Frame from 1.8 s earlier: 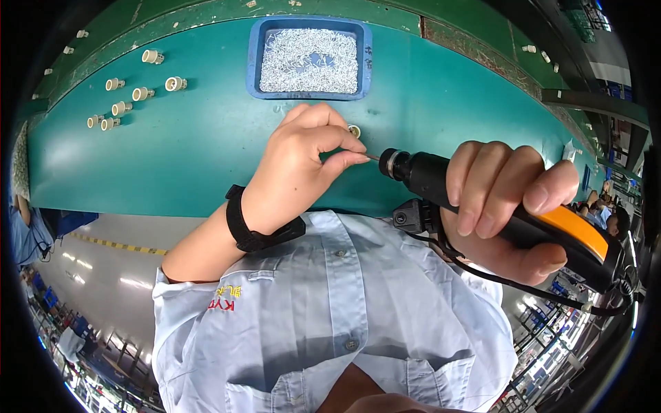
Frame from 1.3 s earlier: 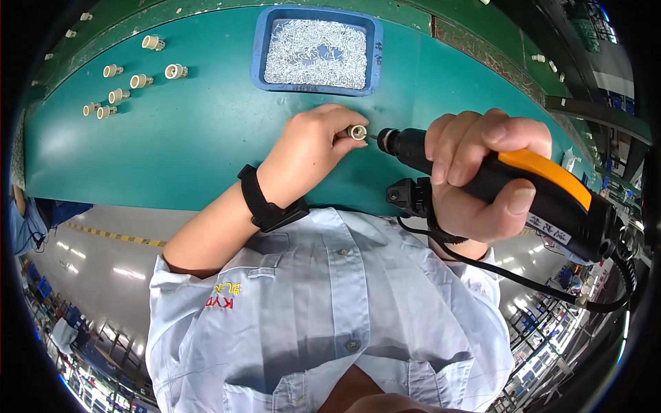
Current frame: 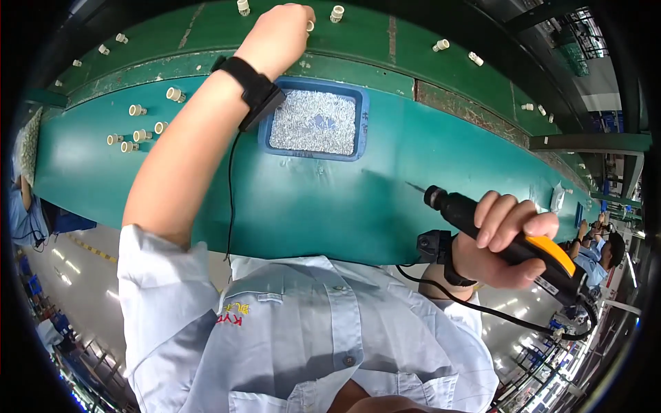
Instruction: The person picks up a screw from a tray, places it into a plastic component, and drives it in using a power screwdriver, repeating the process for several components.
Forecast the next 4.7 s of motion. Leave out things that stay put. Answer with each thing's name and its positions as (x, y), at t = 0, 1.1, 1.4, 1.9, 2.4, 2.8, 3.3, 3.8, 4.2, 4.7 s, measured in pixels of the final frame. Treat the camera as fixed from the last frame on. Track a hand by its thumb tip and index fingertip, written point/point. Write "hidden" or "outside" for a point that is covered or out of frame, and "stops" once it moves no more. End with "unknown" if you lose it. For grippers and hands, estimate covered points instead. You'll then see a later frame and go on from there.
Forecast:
black and orange power screwdriver: (503, 237) (487, 229) (486, 235) (474, 228) (474, 287) stops
cream plastic socket body: hidden (343, 196) (348, 197) (348, 197) (348, 197) (326, 184) (326, 197) (330, 188) (335, 192) (337, 196)
cream plastic socket cap: hidden (346, 194) (355, 200) (355, 200) (355, 200) (328, 249) (367, 196) (366, 179) (371, 185) (373, 190)
left hand: (305, 35)/(309, 26) (342, 203)/(350, 190) (340, 164)/(341, 143) (325, 133)/(325, 126) (348, 181)/(356, 165) (328, 197)/(337, 183) (331, 209)/(336, 187) (335, 199)/(339, 177) (341, 204)/(344, 184) (344, 205)/(346, 184)
right hand: (540, 295)/(535, 241) (527, 260)/(513, 208) (527, 265)/(514, 214) (516, 265)/(502, 206) (533, 272)/(493, 252) (347, 264)/(327, 263) (362, 210)/(358, 182) (366, 190)/(359, 170) (365, 198)/(372, 173) (365, 206)/(374, 181)

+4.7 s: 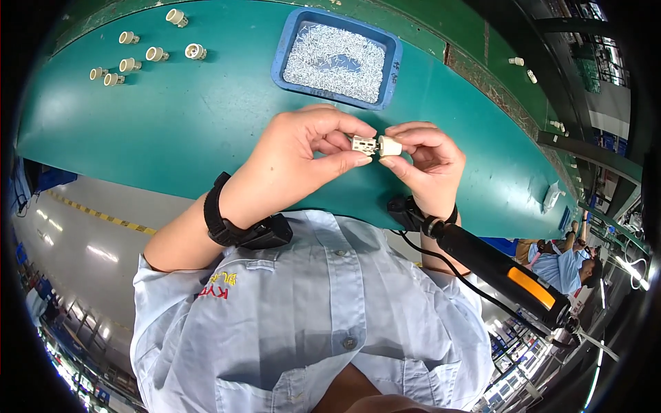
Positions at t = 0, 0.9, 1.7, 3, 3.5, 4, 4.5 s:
black and orange power screwdriver: (499, 272) (499, 272) (499, 272) (499, 272) (499, 272) (523, 228) (516, 196)
cream plastic socket body: (364, 146) (372, 147) (372, 144) (353, 149) (351, 146) stops
cream plastic socket cap: (390, 147) (398, 147) (398, 145) (366, 154) (356, 146) stops
left hand: (364, 158)/(369, 134) (367, 160)/(374, 138) (368, 156)/(373, 138) (350, 143)/(358, 128) (343, 147)/(351, 126) (346, 150)/(357, 127) (351, 157)/(356, 135)
right hand: (383, 163)/(399, 137) (391, 162)/(402, 134) (393, 161)/(404, 131) (368, 165)/(369, 148) (356, 160)/(349, 135) (558, 257)/(578, 226) (506, 207)/(530, 162)

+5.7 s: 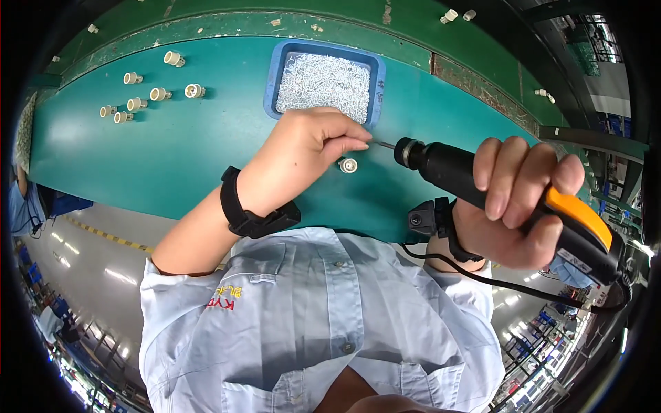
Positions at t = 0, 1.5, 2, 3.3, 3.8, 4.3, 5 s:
black and orange power screwdriver: (506, 201) (431, 191) (430, 191) (491, 207) (492, 226) (490, 221) (476, 204)
cream plastic socket body: (344, 164) (343, 165) (348, 163) (347, 148) hidden hidden (356, 159)
cream plastic socket cap: (349, 165) (350, 167) (356, 165) (361, 142) (361, 142) (361, 151) (362, 160)
small silver screw: hidden hidden hidden (335, 86) (371, 170) (387, 174) (377, 163)
left hand: (358, 147)/(361, 139) (351, 175)/(351, 160) (356, 172)/(356, 159) (330, 90)/(337, 78) (361, 171)/(363, 163) (356, 165)/(367, 146) (356, 168)/(362, 155)
right hand: (566, 269)/(556, 193) (430, 196)/(428, 160) (404, 173)/(414, 151) (517, 239)/(517, 183) (544, 271)/(536, 219) (511, 247)/(509, 190) (474, 216)/(478, 166)

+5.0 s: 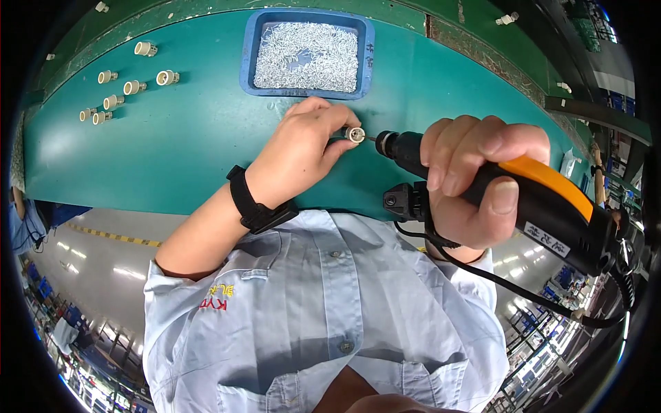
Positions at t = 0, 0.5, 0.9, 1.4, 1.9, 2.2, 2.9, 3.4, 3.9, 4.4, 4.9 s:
black and orange power screwdriver: (496, 189) (481, 173) (471, 171) (533, 210) (531, 199) (533, 187) (528, 203) (519, 216) (502, 224) (488, 199) (452, 177)
cream plastic socket body: (349, 133) (357, 140) (359, 140) outside hidden hidden hidden hidden hidden hidden hidden
cream plastic socket cap: (356, 134) (363, 140) (363, 140) outside hidden hidden hidden hidden hidden hidden hidden
cream plastic socket: hidden hidden hidden outside outside (354, 115) (337, 136) (337, 136) (340, 137) (342, 138) (345, 136)
small silver screw: hidden hidden hidden hidden hidden hidden hidden (340, 78) (360, 152) (336, 140) hidden
left hand: (351, 144)/(356, 129) (354, 148)/(364, 131) (354, 148)/(363, 132) outside outside (351, 121)/(361, 109) (323, 75)/(323, 65) (326, 78)/(331, 67) (345, 157)/(351, 141) (350, 149)/(348, 131) (349, 146)/(349, 132)
right hand: (494, 205)/(497, 140) (463, 159)/(453, 122) (415, 161)/(436, 130) (562, 256)/(568, 207) (547, 215)/(544, 179) (557, 203)/(551, 163) (554, 225)/(552, 179) (571, 270)/(592, 180) (555, 296)/(559, 225) (534, 249)/(523, 160) (451, 182)/(437, 114)

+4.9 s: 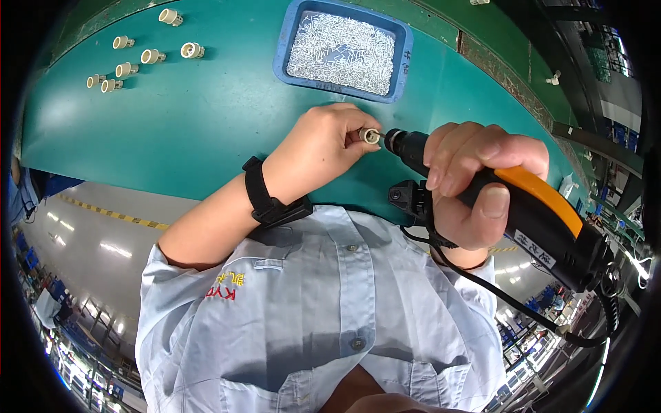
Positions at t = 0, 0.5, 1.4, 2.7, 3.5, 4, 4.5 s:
black and orange power screwdriver: (498, 196) (487, 181) (529, 217) (520, 221) (501, 189) (504, 189) (542, 221)
cream plastic socket: (370, 136) (372, 137) (368, 131) (372, 137) (374, 140) (373, 140) outside
small silver screw: hidden hidden (358, 51) (410, 154) hidden hidden hidden
left hand: (372, 146)/(374, 133) (363, 144)/(375, 131) (350, 51)/(351, 45) (371, 149)/(377, 127) (372, 150)/(382, 132) (375, 147)/(380, 132) outside
right hand: (501, 201)/(489, 138) (472, 169)/(465, 130) (560, 263)/(563, 202) (543, 248)/(536, 184) (503, 176)/(491, 133) (516, 202)/(507, 150) (552, 242)/(553, 205)

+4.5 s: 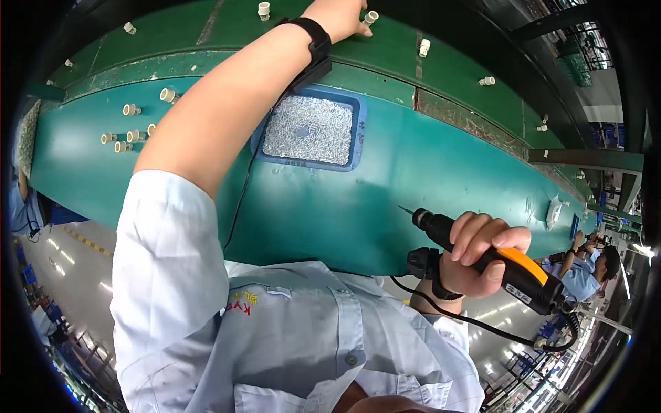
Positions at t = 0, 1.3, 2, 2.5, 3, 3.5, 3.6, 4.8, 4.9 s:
black and orange power screwdriver: (489, 256) (484, 251) (470, 257) (451, 283) (441, 283) (433, 253) (426, 244) (419, 245) (415, 252)
small silver screw: hidden hidden (334, 131) (351, 211) (335, 233) (333, 215) hidden hidden hidden
left hand: (366, 23)/(364, 13) (328, 146)/(330, 133) (328, 132)/(328, 126) (343, 213)/(345, 206) (345, 219)/(348, 205) (346, 206)/(348, 192) stops
right hand: (501, 273)/(501, 239) (510, 272)/(509, 229) (503, 289)/(506, 235) (497, 332)/(497, 281) (478, 320)/(475, 267) (430, 244)/(428, 199) (418, 231)/(417, 192) (411, 241)/(411, 198) (411, 252)/(412, 209)

